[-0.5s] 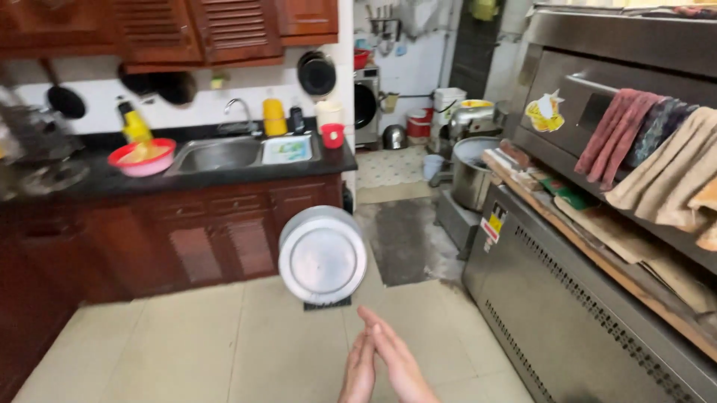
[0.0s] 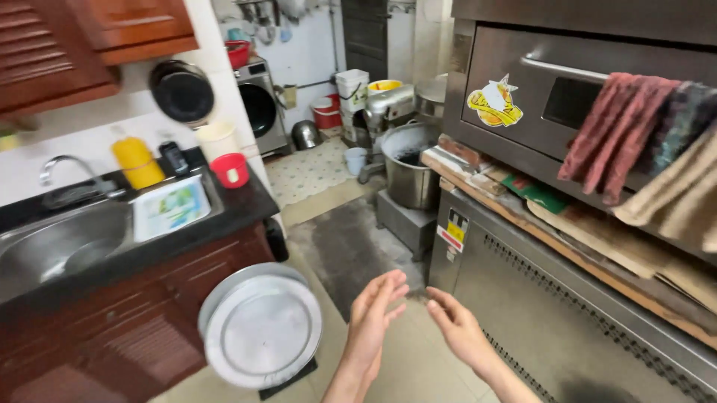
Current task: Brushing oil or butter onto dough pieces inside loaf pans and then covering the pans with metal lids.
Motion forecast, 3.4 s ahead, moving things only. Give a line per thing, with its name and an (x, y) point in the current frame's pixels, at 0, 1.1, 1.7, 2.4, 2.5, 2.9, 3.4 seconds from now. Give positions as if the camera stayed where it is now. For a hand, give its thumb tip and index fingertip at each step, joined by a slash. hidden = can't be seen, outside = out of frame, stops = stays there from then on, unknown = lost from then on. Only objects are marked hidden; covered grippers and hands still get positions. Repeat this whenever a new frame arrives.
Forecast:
red plastic basin with steel bowl and wire hangers: (236, 53) (236, 53) (236, 53) (236, 53) (236, 53) (219, 49) (232, 56)
left hand: (388, 280)/(400, 274) (299, 82)/(302, 87) (248, 64)/(250, 65) (231, 54)/(230, 57) (223, 52)/(222, 55) (207, 65)/(203, 70) (207, 59)/(201, 64)
right hand: (430, 305)/(426, 290) (339, 86)/(339, 91) (274, 61)/(274, 62) (251, 41)/(253, 49) (245, 42)/(247, 53) (236, 55)/(236, 61) (259, 63)/(257, 66)

